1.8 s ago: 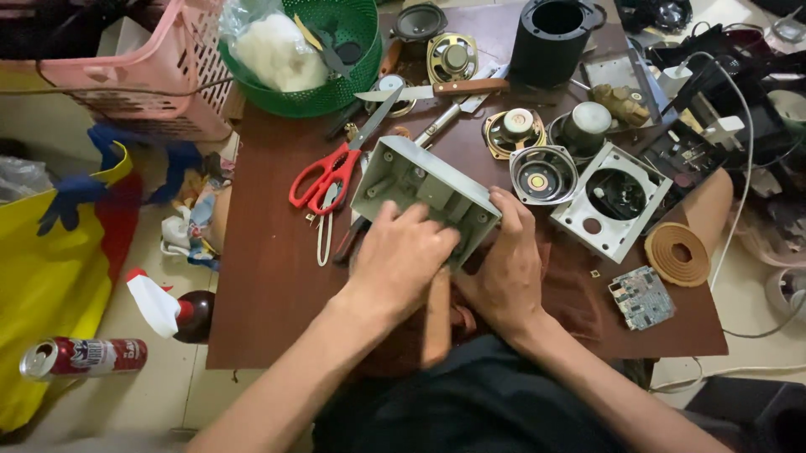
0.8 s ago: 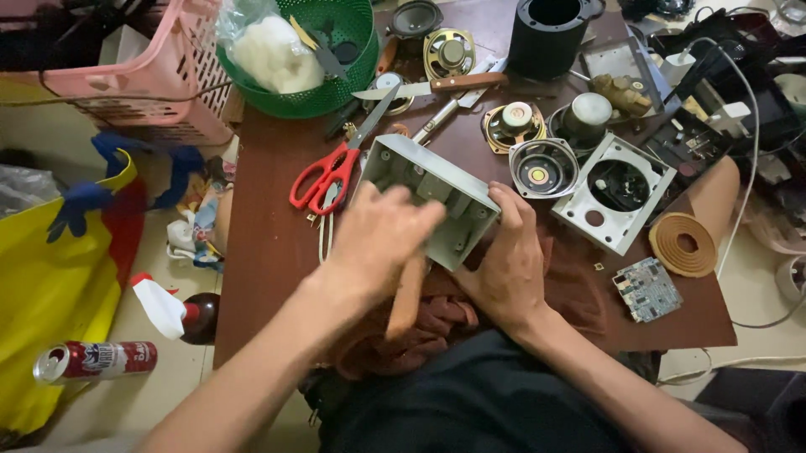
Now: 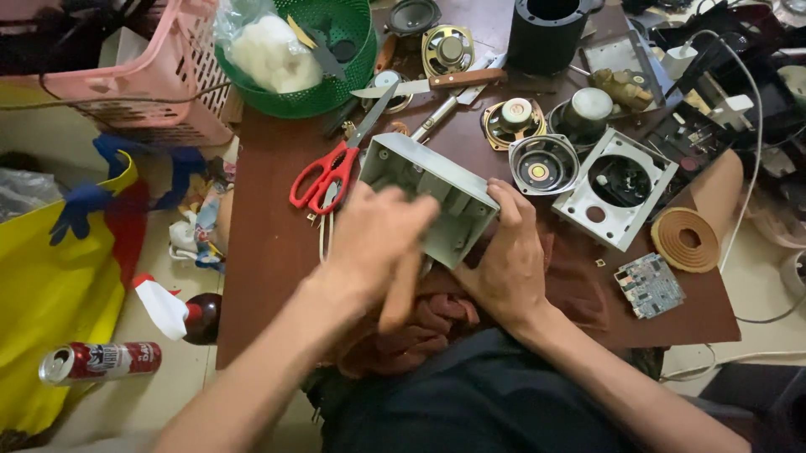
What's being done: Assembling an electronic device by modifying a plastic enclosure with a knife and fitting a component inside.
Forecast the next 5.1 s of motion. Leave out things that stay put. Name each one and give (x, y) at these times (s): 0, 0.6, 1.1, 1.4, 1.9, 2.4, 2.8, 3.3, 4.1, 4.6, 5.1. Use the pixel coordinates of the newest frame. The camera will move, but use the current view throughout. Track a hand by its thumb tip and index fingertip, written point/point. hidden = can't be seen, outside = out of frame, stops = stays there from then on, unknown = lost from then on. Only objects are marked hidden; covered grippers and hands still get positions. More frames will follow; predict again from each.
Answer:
wooden-handled knife: (411, 254) (416, 249) (416, 237) (407, 233) (410, 250) (425, 311) (411, 320) (334, 288) (415, 257) (429, 238) (396, 208)
left hand: (409, 225)/(419, 221) (419, 222)/(429, 219) (407, 218)/(419, 211) (401, 222)/(410, 209) (407, 226)/(418, 219) (428, 272)/(437, 264) (415, 281)/(421, 272) (356, 235)/(358, 229) (405, 235)/(407, 228) (428, 239)/(427, 228) (402, 209)/(400, 217)

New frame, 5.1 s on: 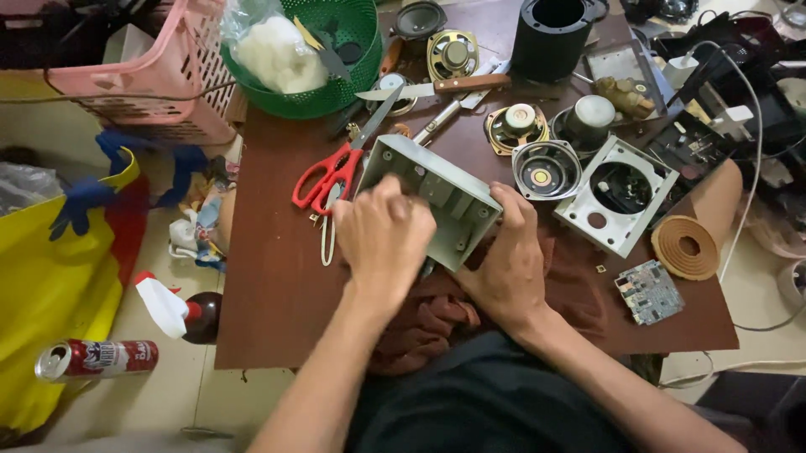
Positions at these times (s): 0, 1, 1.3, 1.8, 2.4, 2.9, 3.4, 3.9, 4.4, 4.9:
wooden-handled knife: (401, 210) (429, 223) (429, 224) (421, 209) (431, 230) (427, 232) (415, 220) (435, 228) (429, 259) (403, 240)
left hand: (407, 211)/(405, 219) (427, 229)/(429, 229) (432, 232)/(432, 237) (431, 224)/(430, 233) (443, 235)/(438, 251) (434, 230)/(425, 233) (421, 221)/(418, 235) (426, 235)/(426, 230) (419, 234)/(426, 237) (396, 240)/(410, 225)

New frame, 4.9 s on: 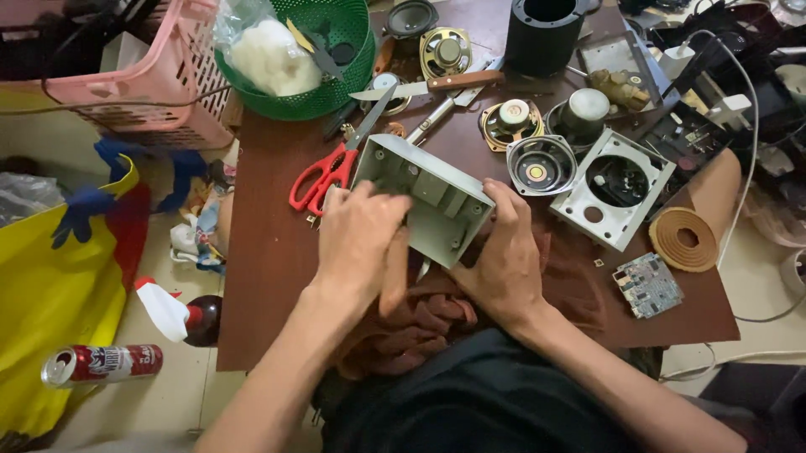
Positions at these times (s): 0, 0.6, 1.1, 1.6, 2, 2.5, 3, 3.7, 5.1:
grey plastic enclosure box: (423, 199) (420, 201) (420, 201) (435, 175) (419, 195) (408, 214) (415, 201) stops
wooden-handled knife: (399, 239) (389, 253) (388, 247) (354, 261) (401, 288) (418, 263) (379, 274) (438, 286) (419, 302)
left hand: (392, 240)/(405, 224) (379, 234)/(390, 236) (395, 240)/(400, 220) (406, 206)/(411, 194) (431, 252)/(438, 245) (408, 260)/(412, 245) (419, 244)/(427, 238) (450, 263)/(453, 260) (418, 246)/(447, 257)
right hand: (443, 254)/(489, 185) (446, 253)/(488, 185) (444, 253)/(488, 184) (438, 248)/(511, 174) (435, 249)/(491, 190) (434, 263)/(475, 200) (438, 246)/(484, 188) (453, 253)/(490, 184) (446, 254)/(484, 186)

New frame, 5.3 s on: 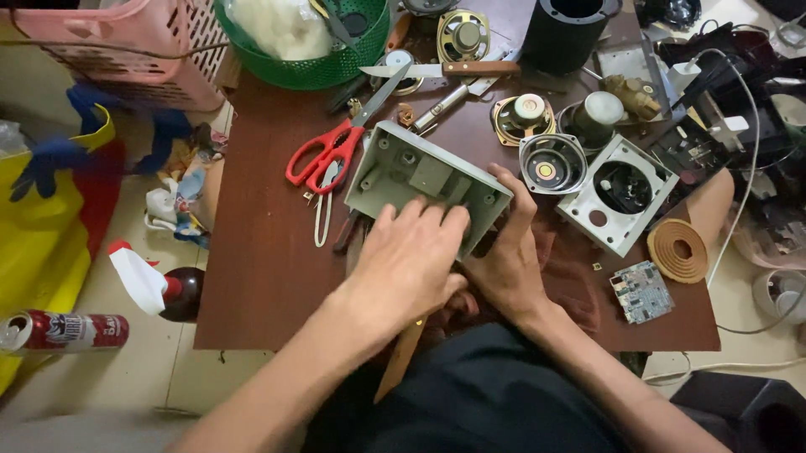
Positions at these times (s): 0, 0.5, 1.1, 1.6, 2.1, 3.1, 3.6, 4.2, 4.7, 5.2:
wooden-handled knife: (424, 302) (341, 235) (363, 183) (342, 182) (361, 177) (350, 191) (364, 185) (364, 189) (340, 205) (360, 197)
left hand: (456, 280)/(457, 226) (405, 217)/(412, 216) (432, 220)/(430, 222) (435, 211)/(428, 207) (440, 213)/(437, 211) (443, 222)/(430, 217) (440, 214)/(436, 221) (437, 220)/(435, 230) (440, 229)/(431, 221) (441, 223)/(455, 215)

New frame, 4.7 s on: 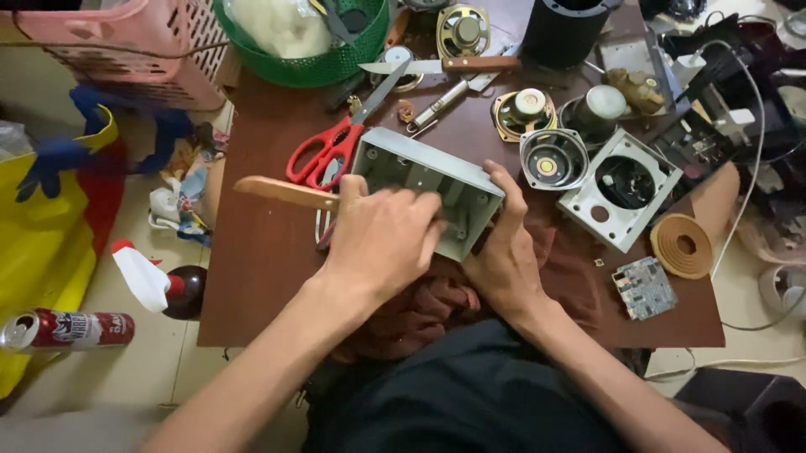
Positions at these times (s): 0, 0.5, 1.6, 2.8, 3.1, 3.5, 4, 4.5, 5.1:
grey plastic enclosure box: (426, 190) (425, 190) (421, 177) (426, 174) stops
wooden-handled knife: (338, 203) (358, 194) (360, 190) (364, 185) (356, 197) (355, 195) (363, 188) stops
left hand: (438, 226)/(429, 218) (439, 219)/(453, 212) (432, 215)/(436, 220) (435, 200)/(445, 202) (434, 207)/(450, 202) (436, 207)/(454, 199) (431, 206)/(443, 210) (438, 198)/(453, 194) (439, 199)/(442, 210)
right hand: (445, 236)/(498, 171) (451, 238)/(495, 170) (438, 251)/(483, 144) (446, 233)/(471, 158) (448, 232)/(474, 159) (448, 229)/(478, 161) (446, 227)/(473, 171) (451, 224)/(478, 164) (446, 227)/(472, 168)

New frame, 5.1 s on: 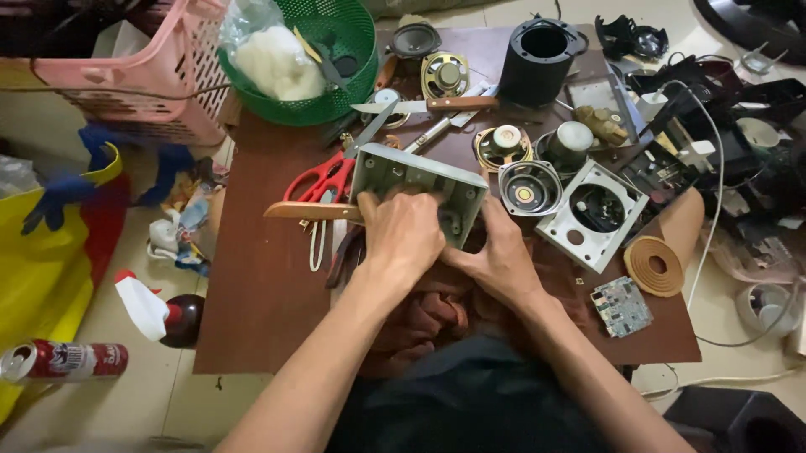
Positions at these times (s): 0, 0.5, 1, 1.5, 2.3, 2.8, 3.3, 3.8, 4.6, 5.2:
wooden-handled knife: (358, 213) (351, 218) (352, 206) (351, 214) (357, 228) (358, 221) (361, 220) (349, 230) (351, 226) (345, 201)
left hand: (429, 224)/(432, 234) (427, 230)/(438, 228) (428, 225)/(443, 218) (433, 231)/(444, 227) (433, 229)/(435, 232) (432, 228)/(435, 223) (429, 233)/(436, 226) (420, 238)/(431, 232) (427, 236)/(432, 230) (419, 220)/(429, 215)

